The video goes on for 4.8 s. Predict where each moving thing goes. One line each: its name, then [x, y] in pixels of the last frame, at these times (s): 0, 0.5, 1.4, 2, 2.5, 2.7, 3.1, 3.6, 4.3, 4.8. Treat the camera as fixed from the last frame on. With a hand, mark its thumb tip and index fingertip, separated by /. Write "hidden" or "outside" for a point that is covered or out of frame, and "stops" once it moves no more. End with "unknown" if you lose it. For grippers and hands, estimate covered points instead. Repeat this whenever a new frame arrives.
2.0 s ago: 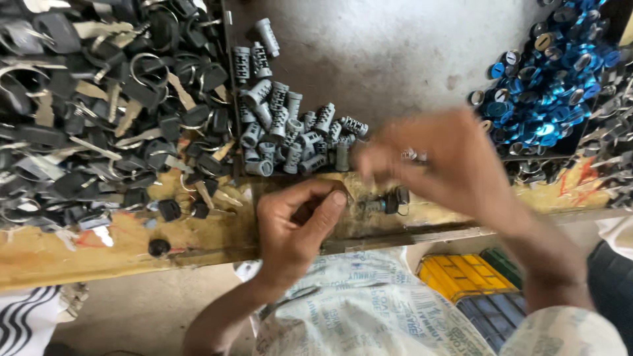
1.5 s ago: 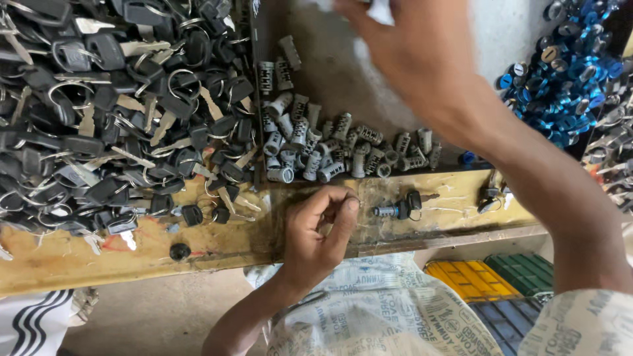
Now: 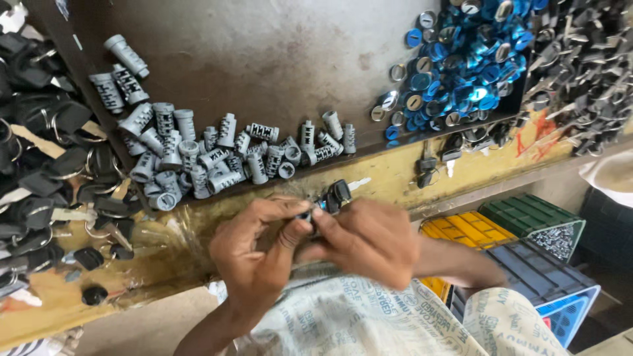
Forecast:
black-headed key pair with a lock cylinder attached: [338, 195] [338, 195] [338, 195] [338, 195] [327, 197] [352, 200] [335, 198] [325, 205] [372, 73] hidden
grey lock cylinder: [306, 217] [307, 214] [312, 215] [323, 240] [289, 219] [293, 223] [299, 227] [308, 226] hidden hidden
blue metal lock cap: hidden hidden [318, 210] [325, 236] [292, 215] [297, 220] [303, 224] [309, 223] hidden hidden
left hand: [312, 219]/[305, 209] [307, 214]/[303, 206] [303, 216]/[294, 204] [323, 241]/[330, 229] [300, 216]/[300, 199] [302, 220]/[307, 204] [300, 228]/[307, 215] [300, 220]/[305, 206] [289, 207]/[296, 220] [352, 209]/[345, 195]
right hand: [339, 198]/[338, 194] [388, 62]/[378, 52] [329, 217]/[335, 200] [331, 239]/[341, 235] [363, 206]/[328, 182] [369, 209]/[364, 187] [353, 215]/[363, 203] [324, 223]/[340, 219] [408, 20]/[391, 30] unknown

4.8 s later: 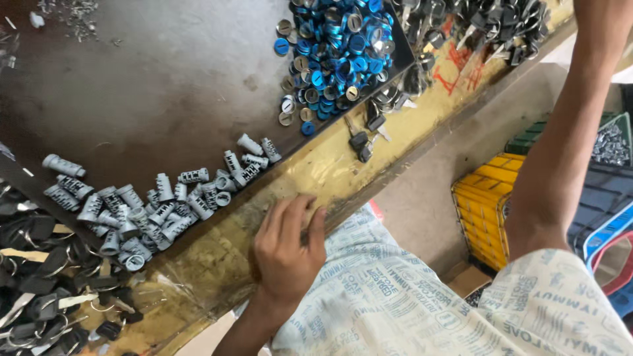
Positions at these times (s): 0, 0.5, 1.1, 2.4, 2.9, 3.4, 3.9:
small heap of black-headed keys: [475, 25] [435, 55] [435, 8] [417, 34] [414, 64] [416, 67] [415, 84]
left hand: [322, 206]/[310, 196] [335, 189]/[323, 171] [319, 190]/[312, 175] [309, 188]/[308, 175] [309, 189]/[308, 176] [312, 188]/[310, 176] [316, 188]/[317, 179]

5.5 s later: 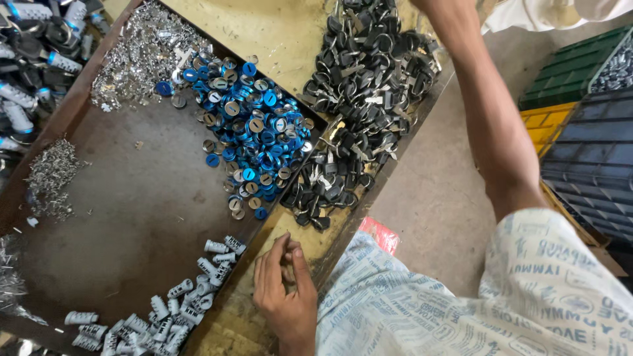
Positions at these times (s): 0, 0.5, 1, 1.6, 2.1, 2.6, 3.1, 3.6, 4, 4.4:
small heap of black-headed keys: [361, 104] [355, 107] [359, 100] [341, 97] stops
left hand: [295, 247]/[286, 233] [295, 248]/[286, 233] [296, 251]/[287, 237] [292, 267]/[294, 258] [273, 287]/[283, 276] [270, 294]/[274, 291] [296, 277]/[291, 274] [276, 291]/[277, 287] [262, 308]/[269, 301] [258, 303]/[261, 295]

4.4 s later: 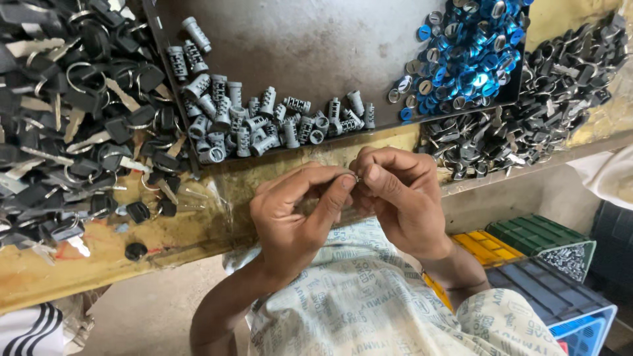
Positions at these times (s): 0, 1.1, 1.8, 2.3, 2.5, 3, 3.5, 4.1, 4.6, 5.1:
tiny metal lock shutter: [357, 177] [368, 183] [337, 176] [323, 181] [332, 183] [331, 184] [334, 165] [337, 158] [346, 182] [361, 198]
left hand: [348, 180]/[348, 176] [361, 185]/[361, 186] [331, 179]/[333, 180] [323, 185]/[323, 185] [330, 187]/[328, 188] [329, 187]/[327, 186] [330, 168]/[329, 168] [338, 164]/[346, 163] [339, 187]/[347, 174] [350, 200]/[360, 190]
right hand: [376, 170]/[363, 177] [384, 170]/[376, 185] [357, 123]/[354, 120] [260, 9]/outside outside outside outside [373, 148]/[375, 149] [357, 183]/[371, 183] [368, 195]/[384, 195]

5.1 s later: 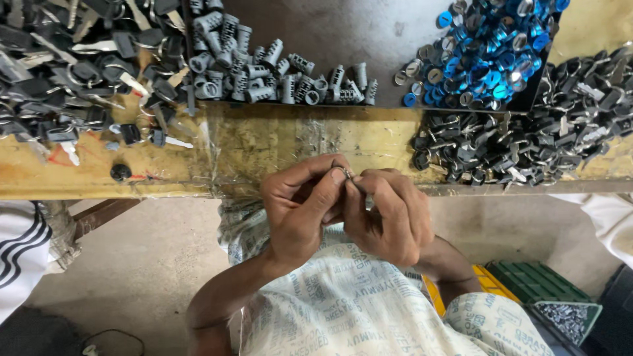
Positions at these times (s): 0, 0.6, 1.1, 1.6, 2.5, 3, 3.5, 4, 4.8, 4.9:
grey lock cylinder: outside outside outside [264, 39] [336, 155] [303, 150] [297, 155] [295, 152] [309, 204] [314, 195]
tiny metal lock shutter: [347, 173] [343, 169] [285, 150] [295, 136] hidden hidden hidden hidden hidden hidden
left hand: [336, 174]/[348, 167] [335, 179]/[342, 176] [279, 152]/[288, 147] [290, 143]/[303, 154] [324, 157]/[322, 164] [301, 152]/[301, 150] [296, 160]/[296, 153] [298, 159]/[298, 151] [309, 202]/[315, 186] [314, 205]/[321, 196]
right hand: [355, 173]/[369, 173] [354, 172]/[353, 163] outside [343, 82]/[320, 75] [339, 170]/[349, 147] [335, 177]/[343, 159] [422, 40]/[417, 32] [424, 73]/[418, 41] [302, 227]/[320, 191] [306, 212]/[328, 193]

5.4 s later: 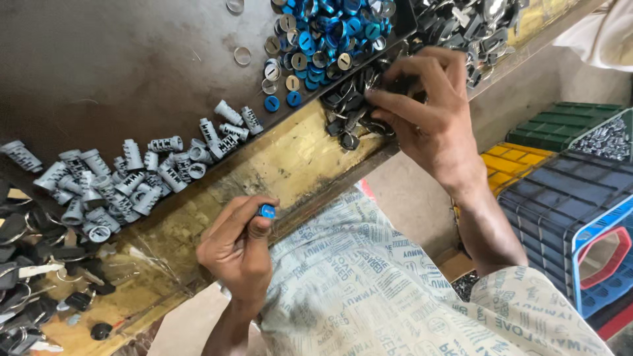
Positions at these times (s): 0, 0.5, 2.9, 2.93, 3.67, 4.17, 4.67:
grey lock cylinder: [264, 215] [257, 227] [231, 182] stops
blue metal lock cap: [267, 211] [262, 220] [241, 174] stops
pair of black-headed keys on a ring: [381, 99] [320, 198] [254, 160] stops
left hand: [273, 208]/[274, 199] [262, 226]/[278, 205] [244, 193]/[240, 186] [245, 193]/[241, 185] [240, 184]/[242, 175] [259, 193]/[266, 184] [247, 188]/[248, 179]
right hand: [373, 114]/[374, 95] [333, 175]/[320, 180] outside outside unknown

